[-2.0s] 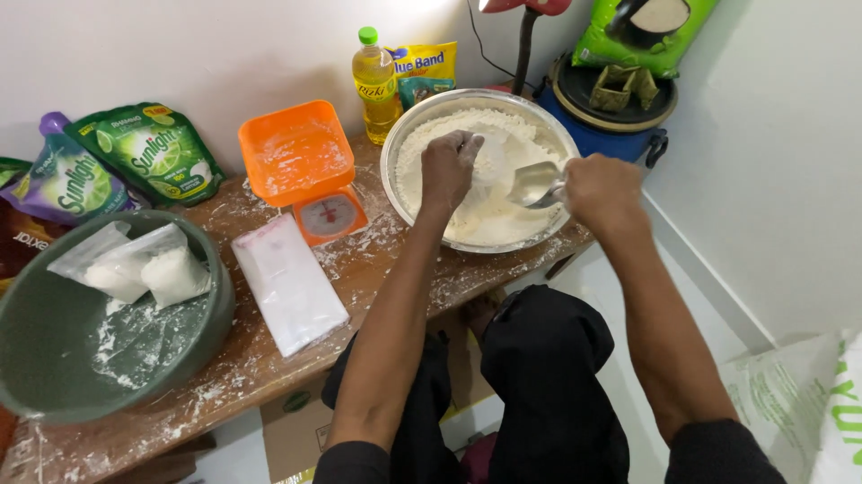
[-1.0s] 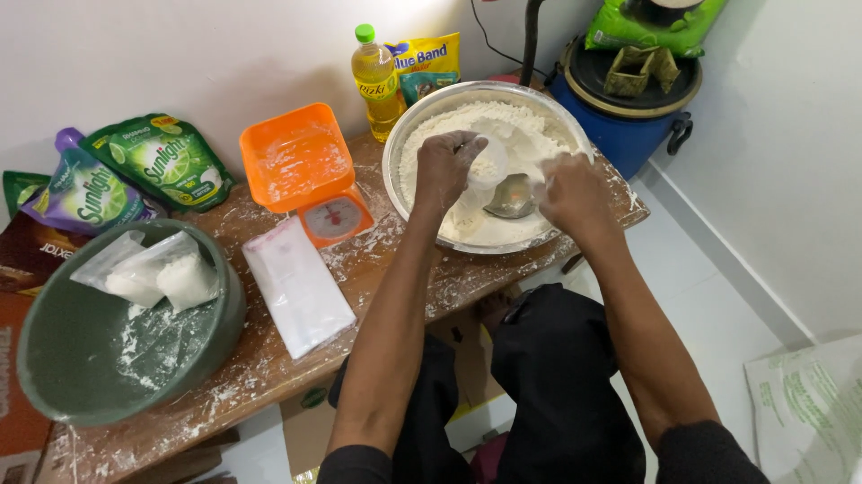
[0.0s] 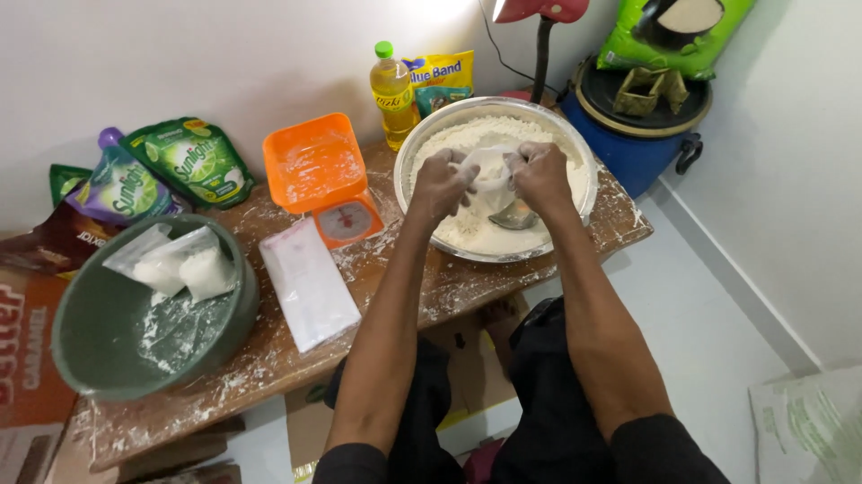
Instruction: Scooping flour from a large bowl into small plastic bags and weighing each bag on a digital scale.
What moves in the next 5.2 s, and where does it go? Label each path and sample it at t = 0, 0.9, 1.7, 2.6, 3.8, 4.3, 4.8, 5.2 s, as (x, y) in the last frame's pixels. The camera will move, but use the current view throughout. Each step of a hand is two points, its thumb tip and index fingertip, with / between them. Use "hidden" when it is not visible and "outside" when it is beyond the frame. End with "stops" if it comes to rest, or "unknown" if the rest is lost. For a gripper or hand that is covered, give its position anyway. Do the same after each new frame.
small clear plastic bag of flour: (488, 180) (458, 166) (362, 142) (287, 145) (296, 153) stops
left hand: (479, 164)/(468, 167) (445, 126)/(447, 137) (328, 104)/(341, 117) (250, 117)/(264, 129) (253, 111)/(272, 140) (213, 159)/(243, 166) (203, 206)/(236, 210) (224, 226)/(249, 233)
right hand: (513, 158)/(510, 172) (481, 137)/(485, 157) (380, 103)/(397, 125) (310, 116)/(327, 134) (303, 124)/(335, 138) (331, 142)/(343, 141) (371, 172)/(378, 183) (386, 172)/(391, 185)

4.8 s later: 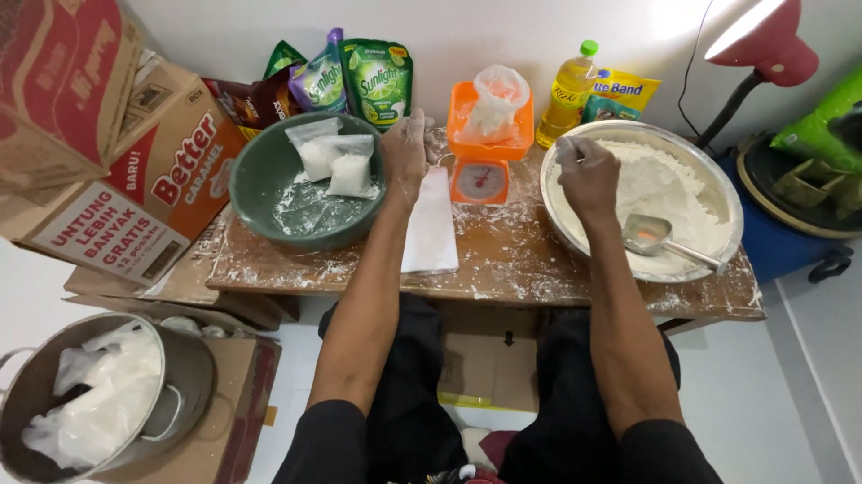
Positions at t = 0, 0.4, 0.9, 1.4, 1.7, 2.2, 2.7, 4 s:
small clear plastic bag of flour: (494, 104) (494, 104) (494, 104) (494, 104) (494, 104) (502, 97) (504, 97) (581, 106)
left hand: (415, 110)/(432, 125) (414, 135)/(426, 150) (432, 122)/(442, 148) (450, 88)/(460, 109) (480, 67)/(471, 88) (495, 77)/(483, 97) (494, 71)/(497, 82) (571, 75)/(569, 90)
right hand: (558, 139)/(555, 152) (567, 146)/(563, 159) (556, 136)/(552, 152) (543, 129)/(539, 140) (553, 100)/(547, 110) (526, 84)/(524, 103) (525, 91)/(515, 104) (611, 93)/(597, 100)

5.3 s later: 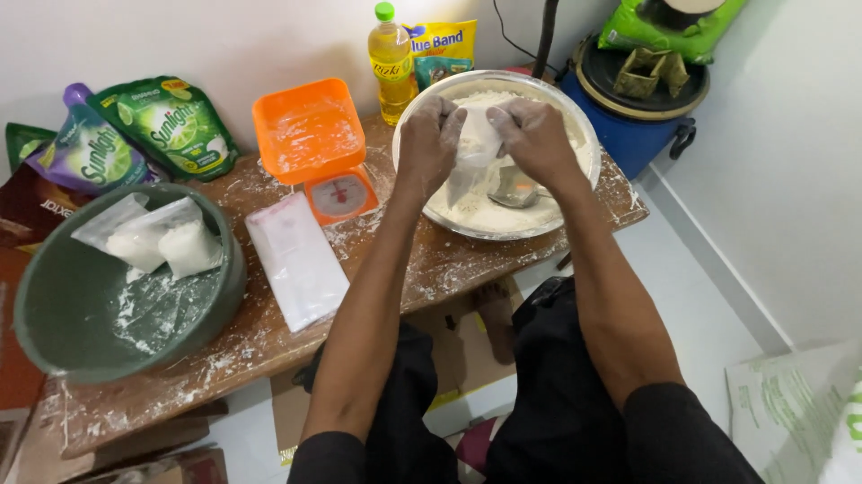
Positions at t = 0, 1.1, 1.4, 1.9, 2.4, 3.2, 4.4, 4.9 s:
metal scoop: (516, 187) (519, 182) (516, 182) (539, 162) (568, 149) (548, 155) (552, 172) (526, 184)
small clear plastic bag of flour: (473, 151) (481, 152) (482, 151) (481, 150) (496, 147) (517, 161) (508, 151) (504, 157)
left hand: (461, 109)/(458, 115) (468, 116)/(466, 123) (468, 117)/(465, 124) (470, 117)/(467, 122) (480, 118)/(477, 123) (518, 135)/(514, 138) (501, 117)/(503, 119) (502, 118)/(507, 117)
right hand: (499, 115)/(494, 130) (545, 184)/(544, 195) (542, 185)/(540, 193) (573, 177)/(572, 185) (604, 171)/(602, 163) (588, 159)/(589, 162) (582, 176)/(583, 179) (554, 182)/(553, 187)

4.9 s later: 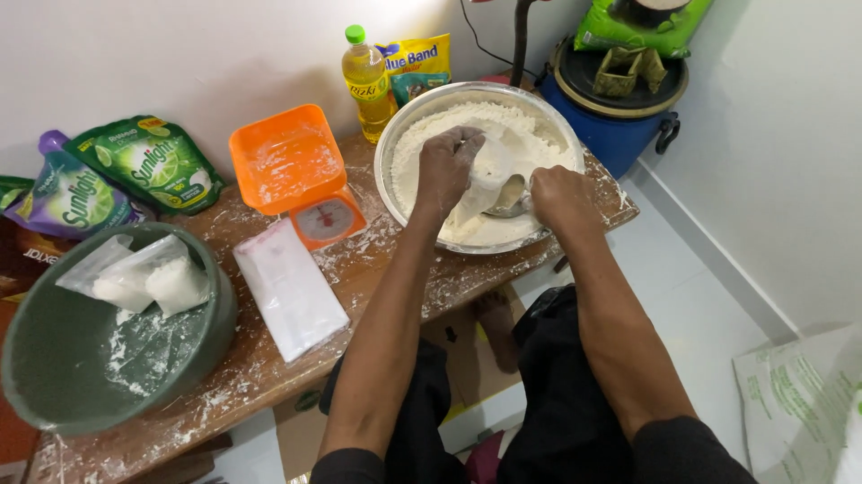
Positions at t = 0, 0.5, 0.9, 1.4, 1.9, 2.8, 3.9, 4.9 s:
small clear plastic bag of flour: (485, 176) (485, 175) (479, 174) (484, 162) (473, 161) (414, 141) (245, 135) (254, 143)
left hand: (481, 137)/(486, 136) (486, 136)/(488, 132) (475, 138)/(467, 133) (468, 134)/(472, 142) (461, 121)/(461, 129) (388, 105)/(394, 114) (198, 109)/(213, 116) (187, 108)/(220, 134)
right hand: (540, 194)/(539, 199) (504, 165)/(509, 173) (503, 154)/(501, 173) (517, 147)/(510, 162) (501, 140)/(504, 159) (437, 124)/(447, 144) (262, 110)/(280, 130) (269, 121)/(296, 131)

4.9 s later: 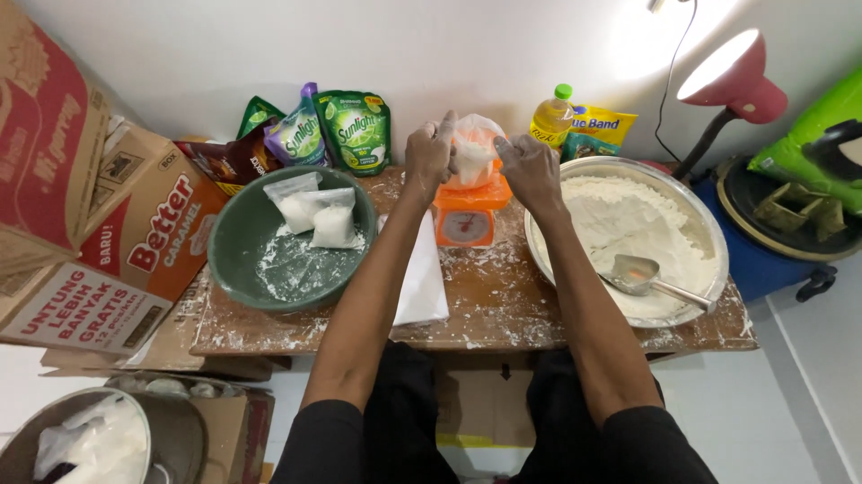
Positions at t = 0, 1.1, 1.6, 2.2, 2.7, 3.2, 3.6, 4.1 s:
small clear plastic bag of flour: (473, 152) (484, 164) (484, 164) (484, 164) (485, 158) (484, 159) (495, 150) (529, 162)
left hand: (452, 113)/(455, 136) (404, 198)/(413, 206) (411, 195)/(419, 204) (427, 147)/(432, 167) (479, 132)/(459, 135) (473, 137)/(472, 154) (479, 126)/(485, 135) (519, 135)/(519, 150)
right hand: (495, 141)/(505, 154) (555, 206)/(550, 210) (556, 208)/(548, 213) (547, 192)/(541, 193) (516, 149)/(517, 163) (504, 152)/(501, 171) (513, 143)/(505, 165) (557, 143)/(551, 170)

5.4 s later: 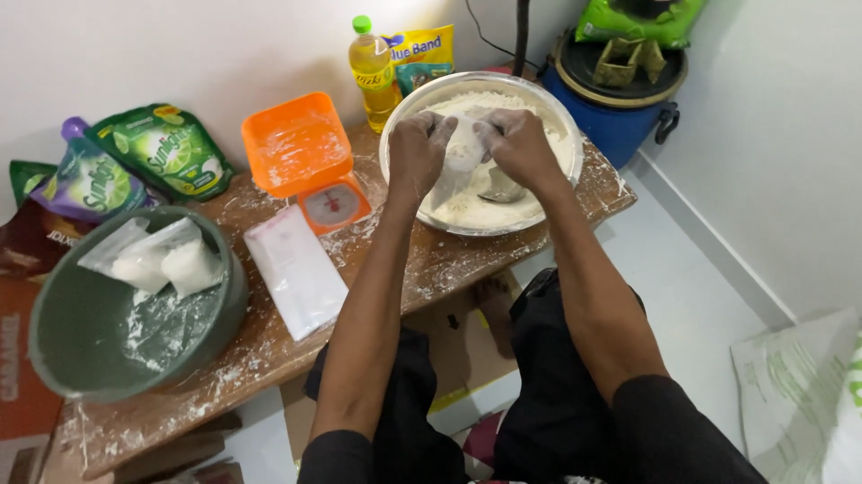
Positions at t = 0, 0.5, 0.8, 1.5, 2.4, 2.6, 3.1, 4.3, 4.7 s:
metal scoop: (504, 186) (503, 180) (498, 178) (520, 149) (520, 151) (518, 146) (500, 147) (519, 171) (506, 178)
small clear plastic bag of flour: (459, 157) (466, 153) (463, 151) (466, 148) (487, 155) (493, 156) (497, 154) (477, 144) (474, 144)
left hand: (454, 118)/(450, 132) (455, 119)/(454, 132) (453, 118)/(451, 131) (457, 116)/(454, 125) (487, 131)/(485, 136) (488, 130)/(486, 135) (487, 129)/(488, 135) (468, 113)/(470, 114) (468, 112)/(470, 113)
right hand: (484, 127)/(476, 139) (527, 173)/(526, 185) (521, 175)/(523, 187) (558, 161)/(556, 164) (555, 165)/(557, 157) (558, 141)/(560, 152) (521, 130)/(531, 142) (550, 158)/(546, 163) (534, 171)/(534, 177)

